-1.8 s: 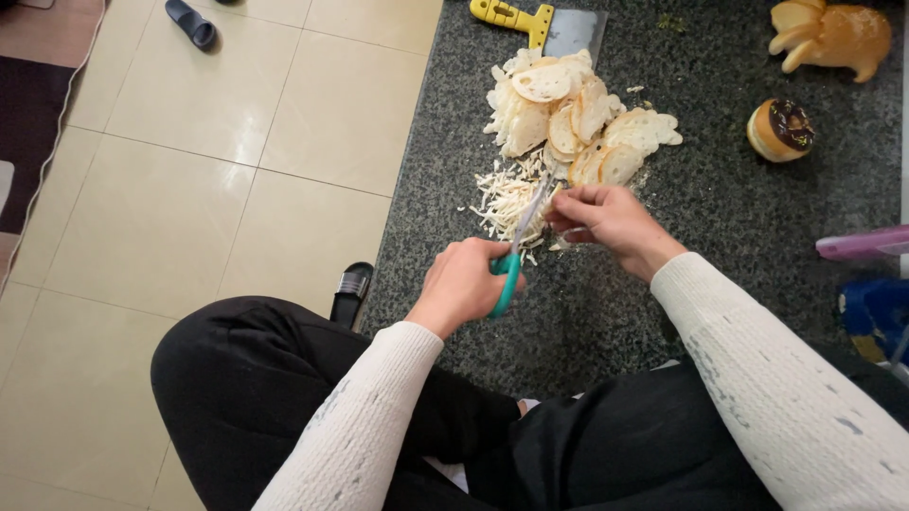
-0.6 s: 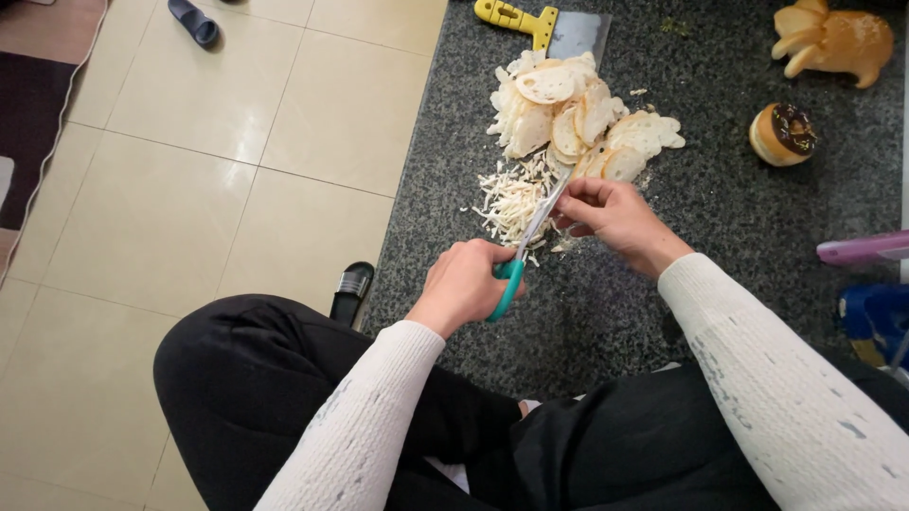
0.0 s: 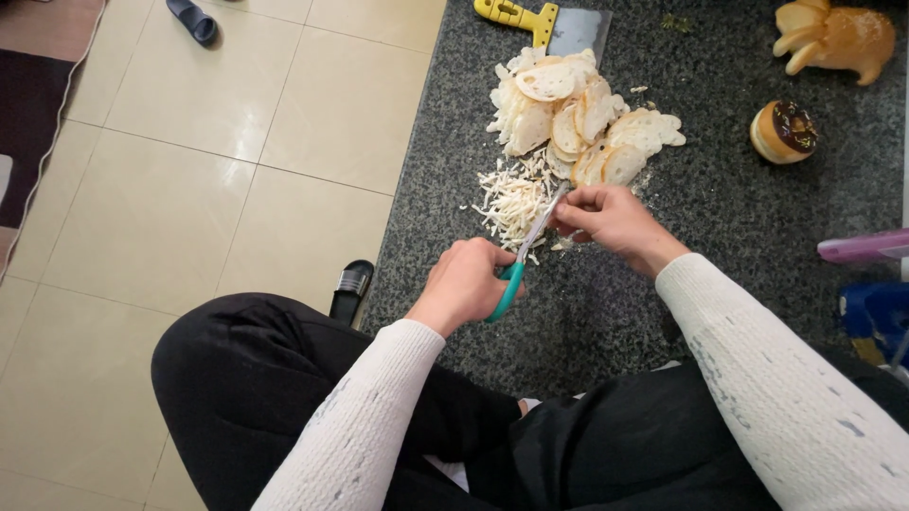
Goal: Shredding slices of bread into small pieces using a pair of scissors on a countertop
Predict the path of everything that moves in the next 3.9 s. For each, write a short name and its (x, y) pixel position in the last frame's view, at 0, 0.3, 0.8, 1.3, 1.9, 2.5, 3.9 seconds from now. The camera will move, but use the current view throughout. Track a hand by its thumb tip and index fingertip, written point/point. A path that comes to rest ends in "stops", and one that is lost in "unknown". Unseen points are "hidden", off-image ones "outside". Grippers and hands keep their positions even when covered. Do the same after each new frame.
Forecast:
right hand: (551, 211)/(553, 211) (556, 197)/(557, 200) (557, 192)/(558, 199) (556, 192)/(558, 198) (553, 200)/(555, 204) (558, 194)/(557, 199) (558, 192)/(555, 200)

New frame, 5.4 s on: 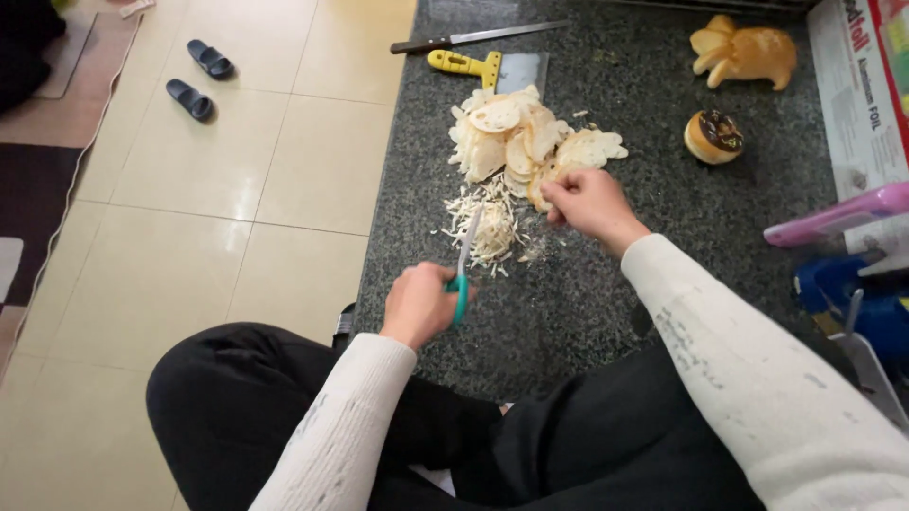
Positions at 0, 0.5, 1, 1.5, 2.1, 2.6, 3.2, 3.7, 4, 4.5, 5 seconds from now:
teal-handled scissors: (462, 267) (480, 274) (472, 263) (473, 258) (480, 263) (478, 263) (485, 261) (487, 265) (488, 264) (492, 269) (492, 270)
oval bread slice: hidden hidden hidden hidden (578, 153) (551, 152) (561, 150) (552, 141) (552, 151) stops
left hand: (474, 292)/(464, 286) (474, 298)/(474, 278) (475, 281)/(465, 261) (477, 282)/(461, 261) (483, 285)/(471, 269) (480, 284)/(468, 267) (487, 284)/(477, 272) (489, 286)/(479, 276) (492, 287)/(480, 277) (495, 289)/(484, 267) (496, 289)/(485, 264)
right hand: (541, 186)/(547, 203) (574, 186)/(576, 164) (594, 148)/(596, 164) (623, 119)/(635, 157) (555, 134)/(568, 110) (534, 172)/(543, 141) (569, 147)/(570, 139) (556, 138)/(552, 143) (577, 132)/(583, 129) (560, 138)/(566, 125) (567, 143)/(567, 140)

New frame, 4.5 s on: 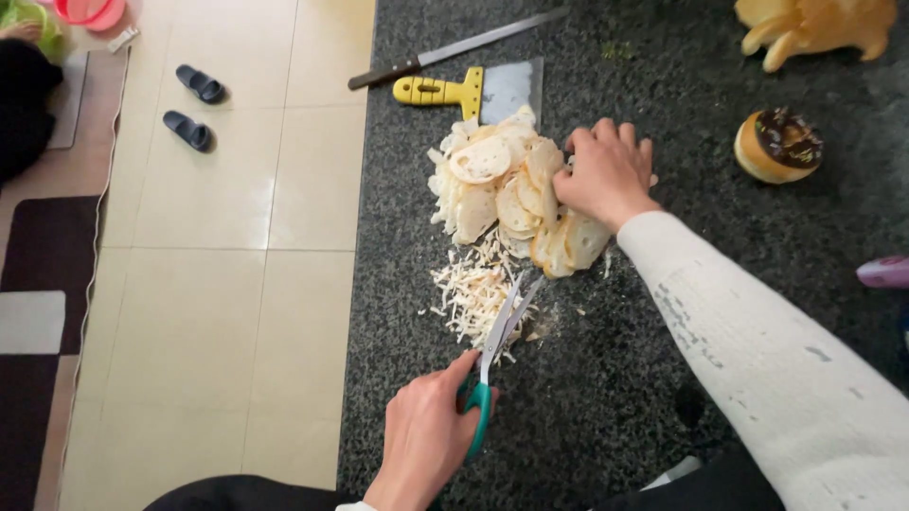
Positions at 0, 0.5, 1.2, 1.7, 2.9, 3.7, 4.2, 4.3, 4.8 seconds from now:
teal-handled scissors: (487, 361) (487, 362) (485, 363) (487, 362) (454, 340) (461, 362) (471, 363) stops
small bread slice: hidden hidden (586, 157) (583, 198) (610, 204) (534, 335) (523, 308) (518, 317) (518, 309)
left hand: (491, 391)/(478, 355) (492, 392)/(479, 350) (491, 394)/(482, 359) (493, 392)/(481, 360) (450, 381)/(447, 338) (449, 410)/(453, 351) (473, 405)/(463, 351) stops
right hand: (562, 173)/(569, 150) (573, 173)/(573, 166) (594, 158)/(592, 155) (594, 197)/(590, 197) (609, 170)/(609, 169) (543, 300)/(532, 280) (539, 290)/(525, 264) (533, 286)/(518, 272) (539, 292)/(535, 264)

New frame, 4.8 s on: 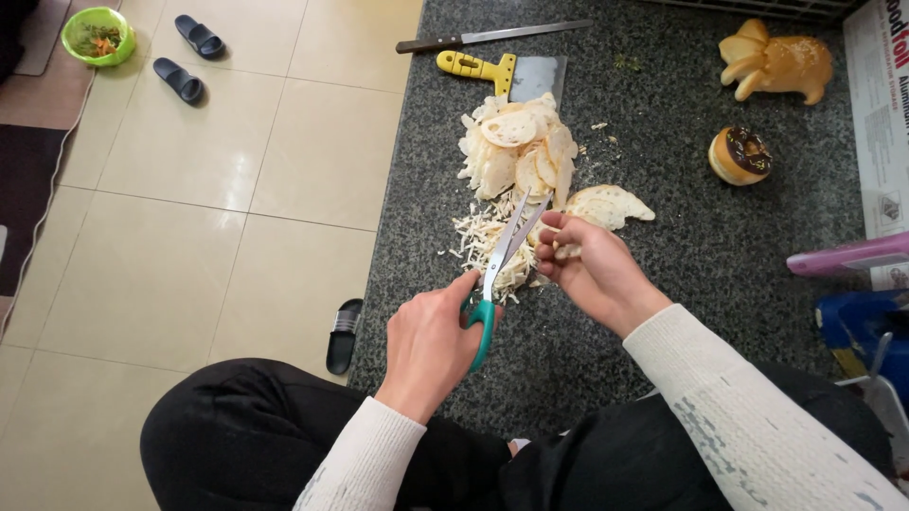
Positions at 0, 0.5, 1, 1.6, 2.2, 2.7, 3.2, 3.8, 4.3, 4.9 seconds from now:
small bread slice: (544, 234) (538, 232) (535, 228) (530, 242) (523, 250) (528, 243) (526, 250) (524, 258) (524, 250) (527, 243)
small bread scrap: (567, 251) (557, 256) (564, 260) (496, 366) stops
left hand: (494, 317)/(479, 276) (493, 317)/(478, 278) (510, 317)/(492, 287) (484, 324)/(482, 286) (478, 324)/(479, 287) (504, 323)/(484, 291) (506, 329)/(491, 299) (506, 333)/(499, 317) (512, 326)/(494, 295) (508, 327)/(492, 296)
right hand: (552, 236)/(547, 218) (545, 228)/(538, 220) (537, 225)/(541, 220) (520, 252)/(518, 242) (515, 259)/(517, 247) (527, 240)/(528, 237) (520, 253)/(521, 250) (523, 262)/(521, 263) (517, 253)/(515, 251) (524, 250)/(524, 246)

